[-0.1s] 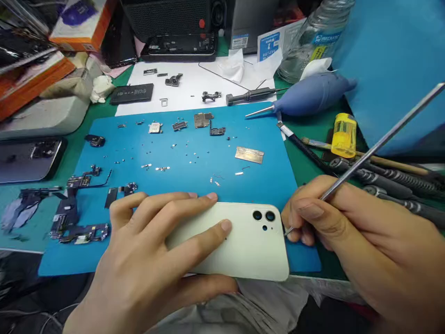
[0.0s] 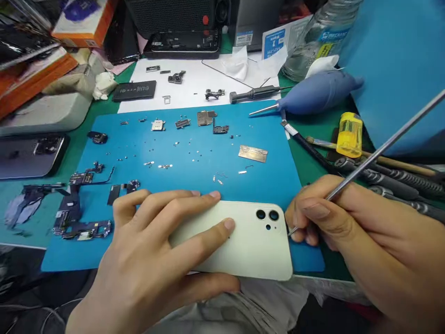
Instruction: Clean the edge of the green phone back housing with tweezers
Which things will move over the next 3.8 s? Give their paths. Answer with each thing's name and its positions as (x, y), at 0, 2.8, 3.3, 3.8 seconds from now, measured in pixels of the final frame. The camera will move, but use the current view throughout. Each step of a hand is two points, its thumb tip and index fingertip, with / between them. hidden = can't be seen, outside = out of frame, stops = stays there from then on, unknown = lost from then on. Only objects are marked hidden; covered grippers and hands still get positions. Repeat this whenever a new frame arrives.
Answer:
long metal tweezers: (371, 158) hidden hidden (387, 151)
left hand: (229, 260)/(227, 225) (232, 291)/(241, 242) (215, 253)/(227, 225) (214, 252)/(227, 226)

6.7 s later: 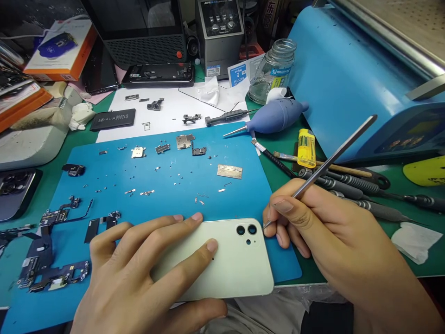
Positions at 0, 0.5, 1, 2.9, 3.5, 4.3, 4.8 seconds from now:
pale green phone back housing: (211, 259) (210, 259) (211, 259) (214, 268) (207, 273) hidden hidden
long metal tweezers: (321, 171) (321, 171) (325, 173) hidden outside hidden (299, 252)
small white wiping cloth: (416, 241) (416, 241) (416, 241) (416, 241) (416, 241) (416, 241) (427, 249)
left hand: (209, 273)/(212, 244) (210, 273)/(212, 245) (209, 272)/(212, 245) (178, 280)/(141, 244) (177, 281)/(137, 238) unknown
right hand: (269, 188)/(266, 221) (269, 191)/(265, 222) (267, 190)/(266, 223) (220, 311)/(219, 284) (198, 294)/(195, 266) (366, 248)/(324, 225) outside

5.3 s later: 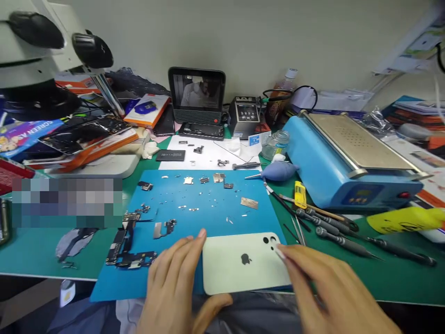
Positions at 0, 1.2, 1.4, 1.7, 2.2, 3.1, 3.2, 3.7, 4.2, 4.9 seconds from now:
small white wiping cloth: (280, 251) (210, 240) (209, 234) (206, 238) hidden hidden hidden hidden hidden (276, 259)
left hand: (216, 280)/(201, 234) (206, 276)/(192, 229) (208, 275)/(190, 230) (209, 277)/(185, 230) (207, 279)/(190, 230) (213, 282)/(196, 231) (212, 281)/(197, 232) (211, 281)/(201, 234) (220, 282)/(212, 238) (219, 281)/(215, 241)
right hand: (292, 262)/(282, 249) (221, 254)/(206, 242) (218, 255)/(204, 243) (216, 259)/(200, 248) (236, 284)/(220, 263) (243, 270)/(226, 253) (244, 268)/(227, 252) (238, 280)/(224, 261) (297, 302)/(274, 277) (301, 281)/(284, 263)

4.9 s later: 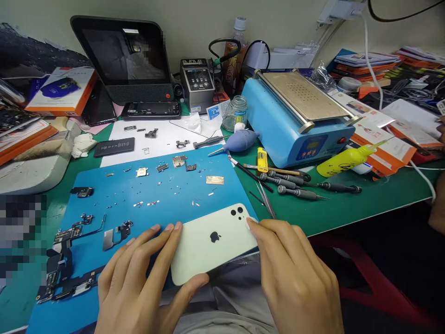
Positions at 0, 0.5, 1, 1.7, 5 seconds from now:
long metal tweezers: (267, 204) (267, 204) (267, 204) (267, 204) (342, 219)
small white wiping cloth: (248, 223) (250, 219) (246, 209) (239, 213) (333, 195)
right hand: (266, 238)/(250, 227) (260, 222)/(246, 217) (246, 232)/(240, 218) (256, 217)/(241, 212) (305, 208)/(305, 213)

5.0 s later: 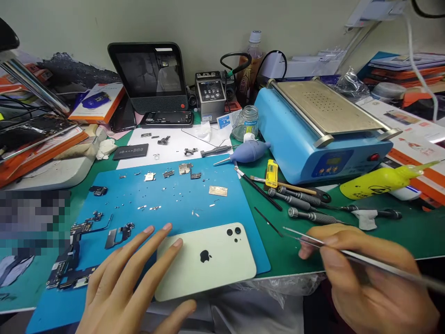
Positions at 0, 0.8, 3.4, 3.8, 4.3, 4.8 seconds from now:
long metal tweezers: (362, 257) (306, 219) (300, 217) (301, 214) (298, 211) (298, 213)
left hand: (178, 280)/(177, 241) (208, 282)/(208, 248) unknown
right hand: (314, 235)/(313, 242) (277, 213)/(264, 226) (264, 222)/(264, 245) (263, 222)/(263, 243) (261, 217)/(259, 242) (261, 216)/(258, 243)

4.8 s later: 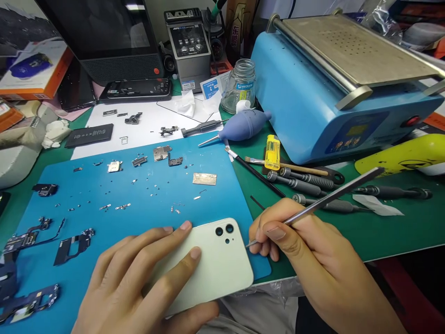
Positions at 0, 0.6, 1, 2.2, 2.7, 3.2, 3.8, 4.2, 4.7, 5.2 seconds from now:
long metal tweezers: (315, 206) (317, 205) (318, 204) (318, 205) (318, 204) (315, 204) (327, 213) (321, 228) (322, 221) (325, 217)
left hand: (189, 274)/(196, 252) (191, 276)/(198, 253) (190, 275)/(198, 253) (189, 275)/(196, 256) (191, 275)/(198, 255) (189, 275)/(197, 254) (194, 276)/(207, 240) (188, 292)/(198, 244) (184, 281)/(198, 243) (183, 279)/(200, 242)
right hand: (261, 213)/(257, 246) (260, 213)/(257, 242) (264, 215)/(259, 245) (262, 218)/(259, 247) (264, 215)/(258, 243) (261, 214)/(258, 245) (275, 217)/(262, 243) (267, 237)/(269, 273) (252, 247)/(262, 253) (265, 231)/(266, 264)

